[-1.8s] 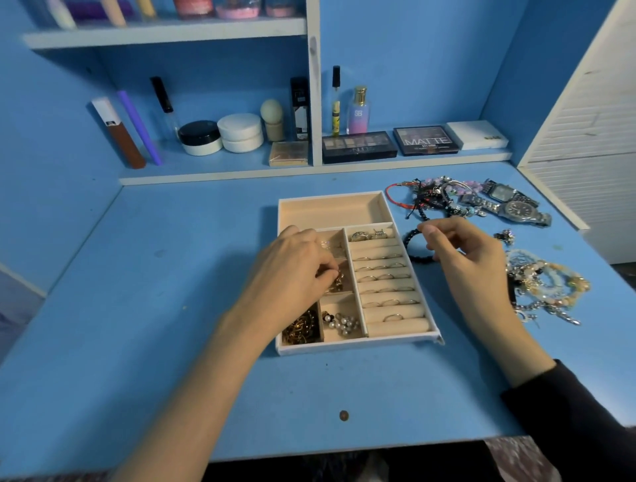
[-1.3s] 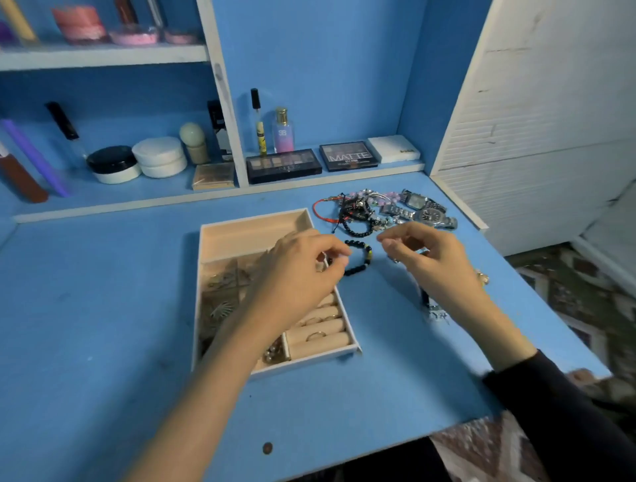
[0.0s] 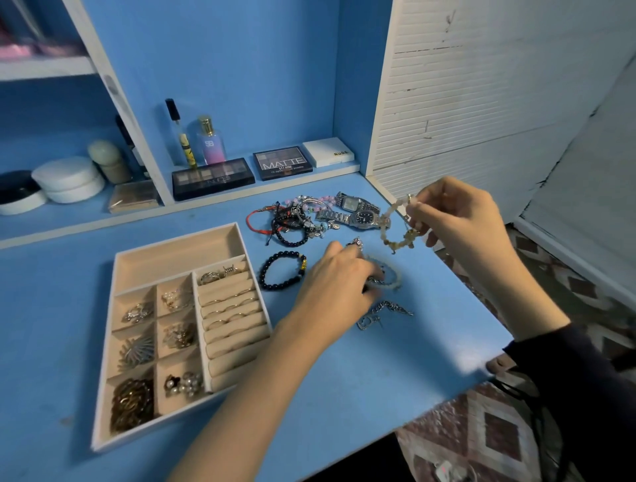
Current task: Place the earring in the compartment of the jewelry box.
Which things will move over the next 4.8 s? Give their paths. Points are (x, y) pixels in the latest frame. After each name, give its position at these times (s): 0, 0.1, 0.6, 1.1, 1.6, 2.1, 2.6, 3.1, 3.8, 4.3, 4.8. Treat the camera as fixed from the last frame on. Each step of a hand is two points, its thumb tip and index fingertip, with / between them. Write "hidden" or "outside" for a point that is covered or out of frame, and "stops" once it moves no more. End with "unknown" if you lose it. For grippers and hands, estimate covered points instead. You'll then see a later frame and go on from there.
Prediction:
beige beaded bracelet: (399, 226) (399, 225) (395, 221) (364, 223) (343, 279) (345, 276) (369, 240) (389, 213) (353, 269) (325, 268) (227, 266)
pale translucent bracelet: (384, 274) (384, 275) (368, 249) (321, 251) (309, 238) (301, 261) (293, 278) (289, 279) (309, 236) (280, 257) (135, 272)
silver chain with black piece: (385, 308) (385, 308) (374, 302) (353, 302) (328, 307) (336, 306) (315, 249) (356, 191) (323, 277) stops
left hand: (385, 279)/(386, 264) (388, 278)/(389, 266) (360, 232)/(362, 238) (329, 214)/(334, 200) (307, 207)/(310, 187) (296, 228)/(296, 207) (292, 246)/(296, 228) (289, 249)/(295, 231) (312, 198)/(317, 177) (275, 219)/(276, 196) (116, 245)/(109, 227)
right hand: (410, 205)/(415, 211) (409, 206)/(414, 213) (406, 201)/(411, 208) (372, 199)/(378, 207) (306, 276)/(307, 274) (301, 255)/(312, 265) (338, 191)/(339, 205) (366, 141)/(363, 149) (317, 261)/(313, 249) (310, 247)/(290, 245) (201, 245)/(187, 242)

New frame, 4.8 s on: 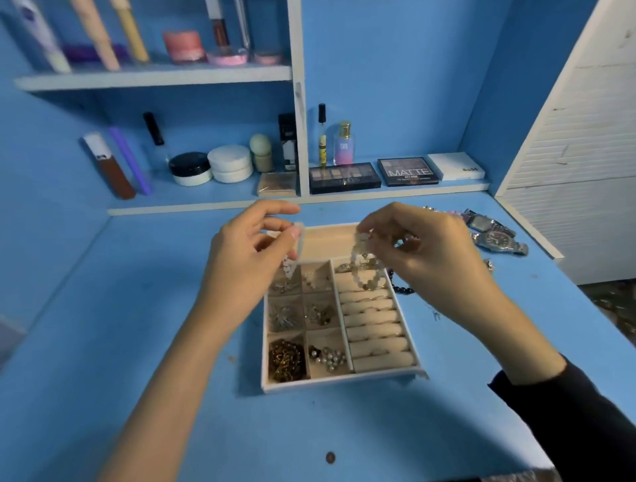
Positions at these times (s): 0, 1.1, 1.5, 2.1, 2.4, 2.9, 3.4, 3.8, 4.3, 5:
beige beaded bracelet: (369, 261) (310, 275) (309, 277) (306, 278) (308, 276) (310, 278) stops
pale translucent bracelet: (292, 250) (267, 258) (270, 258) (269, 259) (269, 258) (269, 261) (266, 260) (273, 262) (278, 265) (289, 275)
left hand: (300, 226)/(303, 210) (268, 241)/(269, 228) (271, 241)/(271, 227) (271, 241)/(271, 228) (271, 241)/(270, 227) (270, 242)/(268, 226) (266, 238)/(266, 223) (278, 239)/(277, 221) (282, 246)/(289, 236) (295, 274)/(298, 269)
right hand: (368, 239)/(358, 234) (321, 269)/(307, 272) (311, 273)/(315, 267) (314, 280)/(297, 279) (309, 283)/(286, 268) (309, 272)/(300, 270) (314, 275)/(296, 267) (314, 274)/(299, 272) (330, 263)/(315, 260) (316, 263)/(303, 261)

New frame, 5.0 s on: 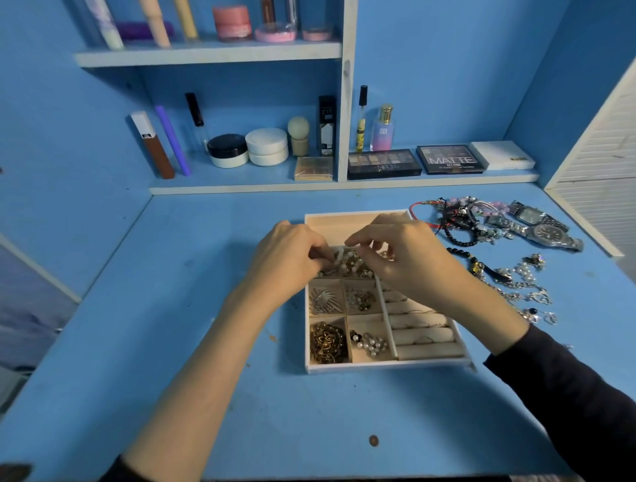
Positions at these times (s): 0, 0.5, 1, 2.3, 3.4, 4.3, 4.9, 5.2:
black bead dangle earring: (540, 316) (540, 316) (540, 316) (540, 316) (542, 315) (560, 260) (565, 249) (526, 242)
black bead dangle earring: hidden (491, 301) (491, 301) (491, 301) (491, 301) (495, 302) (512, 273) (470, 230)
left hand: (336, 259)/(339, 254) (316, 276)/(317, 265) (335, 260)/(342, 259) (376, 254)/(383, 251) (502, 290)/(504, 274) (509, 293)/(502, 280) (515, 270)/(512, 268) (471, 234)/(474, 225)
right hand: (360, 248)/(346, 245) (330, 254)/(326, 251) (363, 245)/(360, 247) (407, 265)/(401, 262) (530, 302)/(529, 299) (560, 254)/(560, 257) (561, 238)/(566, 235) (525, 233)/(527, 231)

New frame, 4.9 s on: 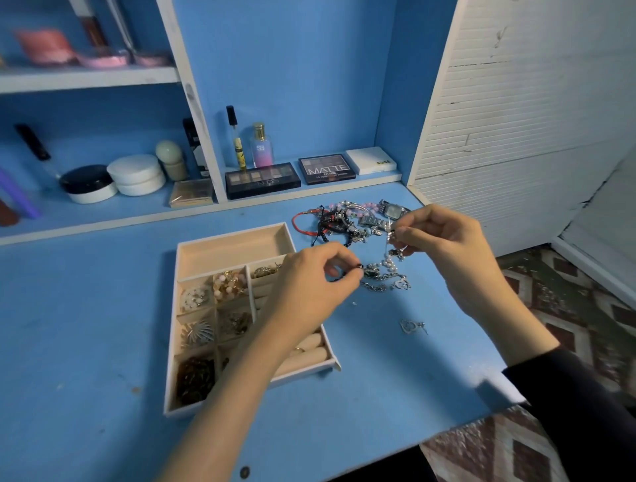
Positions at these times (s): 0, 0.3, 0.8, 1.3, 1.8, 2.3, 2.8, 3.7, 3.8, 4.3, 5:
black bead dangle earring: (394, 241) (360, 241) (233, 270) (183, 270) (194, 298) (189, 294) (213, 332) (238, 360) stops
black bead dangle earring: (360, 270) (305, 239) (186, 260) (152, 273) (149, 272) (153, 267) (168, 271) (226, 317) (234, 330) (243, 368) (238, 370)
left hand: (363, 267)/(362, 265) (310, 242)/(309, 235) (187, 261)/(184, 254) (153, 272)/(149, 266) (149, 267)/(146, 261) (155, 265)/(152, 259) (172, 269)/(168, 263) (229, 317)/(228, 308) (238, 331)/(235, 325) (252, 360)/(257, 353) (366, 285)/(373, 284)
right hand: (395, 232)/(395, 229) (364, 232)/(363, 230) (243, 265)/(240, 264) (195, 265)/(191, 265) (204, 292)/(197, 290) (192, 265)/(187, 266) (212, 316)/(208, 312) (267, 294)/(257, 303) (271, 289)/(263, 298) (300, 270)/(291, 278) (402, 336)/(400, 314)

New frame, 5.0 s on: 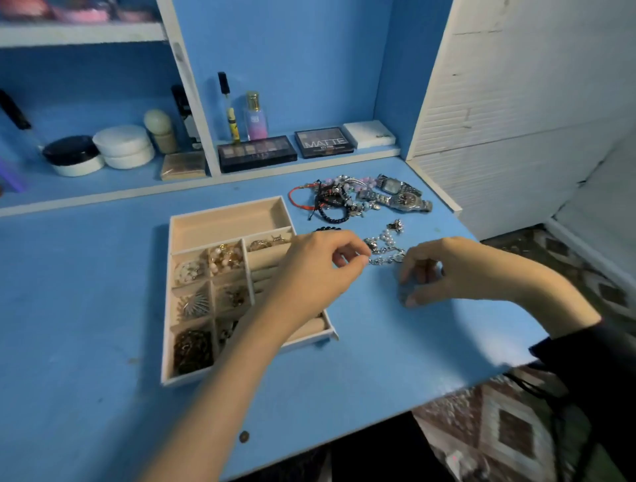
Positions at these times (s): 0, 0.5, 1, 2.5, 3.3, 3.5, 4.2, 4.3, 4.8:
silver heart earring: (405, 295) (405, 298) (421, 228) (281, 229) (201, 267) (205, 269) (205, 269) (205, 269) hidden
silver heart earring: (399, 257) (399, 257) (402, 256) (209, 231) (159, 243) (159, 244) (191, 260) (194, 264) hidden
left hand: (366, 256)/(374, 256) (376, 240)/(385, 238) (412, 252)/(398, 244) (209, 234)/(210, 229) (160, 244)/(155, 241) (162, 244)/(155, 241) (187, 249)/(190, 248) (185, 249)/(190, 249) (211, 234)/(210, 224)
right hand: (402, 307)/(399, 286) (405, 306)/(408, 294) (415, 219)/(431, 224) (274, 230)/(285, 232) (189, 263)/(180, 263) (188, 261)/(172, 257) (259, 227)/(245, 227) (266, 226)/(254, 228) (329, 221)/(317, 222)

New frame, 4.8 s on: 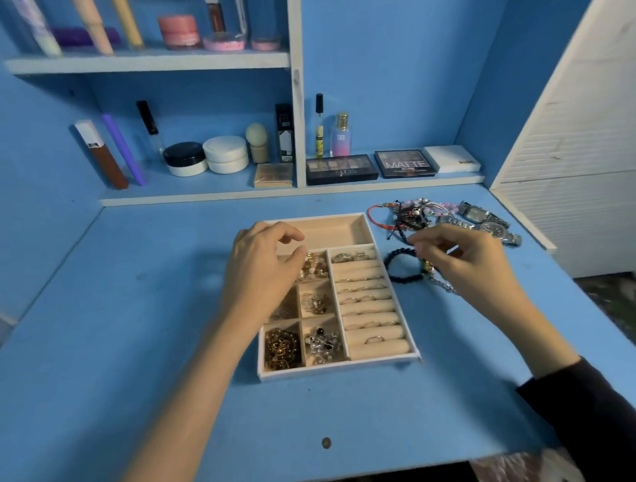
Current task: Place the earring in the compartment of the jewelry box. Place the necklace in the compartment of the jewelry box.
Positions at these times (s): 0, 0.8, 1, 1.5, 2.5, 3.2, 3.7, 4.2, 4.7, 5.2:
silver chain with black piece: (441, 283) (441, 283) (441, 283) (452, 281) (446, 214) (310, 235) (274, 270) (265, 281) (289, 342) (287, 347)
pearl drop earring: (473, 267) (471, 263) (475, 260) (505, 240) (501, 239) (332, 297) (321, 342) stops
left hand: (306, 243)/(305, 233) (451, 254)/(459, 251) (447, 252)/(455, 249) (441, 258)/(455, 244) (447, 194)/(446, 191) (301, 208)/(304, 204) (265, 241)/(264, 237) (255, 257)/(256, 249) (291, 327)/(292, 329) (298, 340)/(290, 335)
right hand: (419, 244)/(407, 244) (467, 268)/(477, 276) (474, 254)/(479, 262) (515, 210)/(523, 216) (484, 206)/(490, 212) (345, 287)/(343, 286) (341, 322)/(324, 319) (330, 312)/(318, 311) (328, 304)/(317, 306) (326, 312)/(316, 309)

